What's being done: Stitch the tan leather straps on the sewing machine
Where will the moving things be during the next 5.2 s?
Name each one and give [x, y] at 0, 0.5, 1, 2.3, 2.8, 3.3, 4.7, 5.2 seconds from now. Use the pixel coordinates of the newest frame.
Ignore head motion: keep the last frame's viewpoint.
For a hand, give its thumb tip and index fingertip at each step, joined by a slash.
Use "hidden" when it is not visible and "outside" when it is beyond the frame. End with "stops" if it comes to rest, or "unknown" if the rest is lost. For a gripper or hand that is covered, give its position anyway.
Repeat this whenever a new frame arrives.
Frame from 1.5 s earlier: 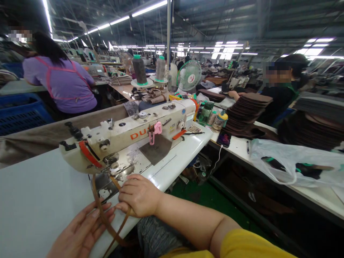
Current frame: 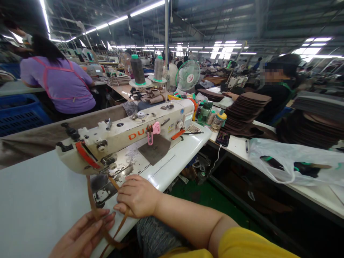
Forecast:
tan leather strap: [104, 231] [106, 227] [105, 224] [105, 225] [102, 226] [104, 231] [106, 221] [105, 229]
left hand: [102, 219]/[101, 209] [102, 218]/[104, 206] [101, 217]/[102, 204] [98, 216]/[101, 204] [101, 209]/[102, 203] [98, 209]/[98, 203] [104, 229]/[111, 207] [105, 212]/[101, 197]
right hand: [111, 214]/[122, 201] [111, 214]/[122, 202] [111, 215]/[122, 202] [111, 214]/[122, 201] [112, 211]/[121, 201] [114, 203]/[112, 201] stops

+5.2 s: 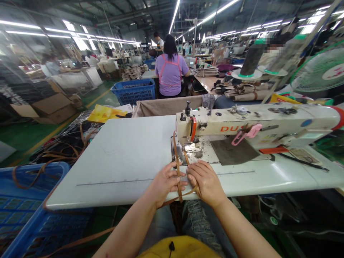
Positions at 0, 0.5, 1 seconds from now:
left hand: [186, 178]/[181, 165] [181, 173]/[181, 168] [183, 176]/[182, 173]

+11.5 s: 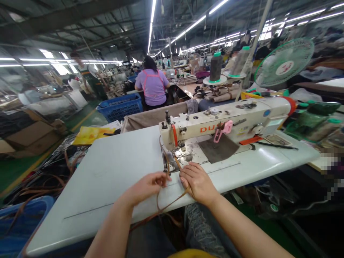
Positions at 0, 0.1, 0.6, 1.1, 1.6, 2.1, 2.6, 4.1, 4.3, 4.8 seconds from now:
tan leather strap: [161, 210] [169, 213] [169, 198] [168, 186] [167, 200] [171, 200] [165, 160] hidden [164, 163] [181, 193]
left hand: [160, 187]/[166, 179] [162, 212]/[169, 209] [159, 161]/[154, 154] [155, 153]/[153, 150] [148, 162]/[150, 156] [170, 222]/[172, 225] unknown

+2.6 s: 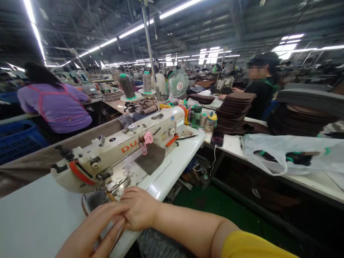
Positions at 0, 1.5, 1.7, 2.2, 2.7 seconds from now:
tan leather strap: [86, 206] hidden [82, 213] [120, 233] [113, 199]

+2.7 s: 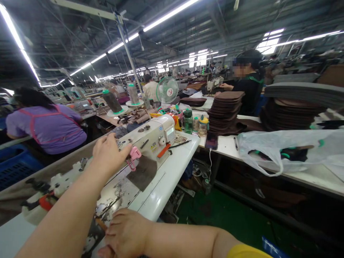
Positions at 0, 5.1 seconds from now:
tan leather strap: [101, 225] outside

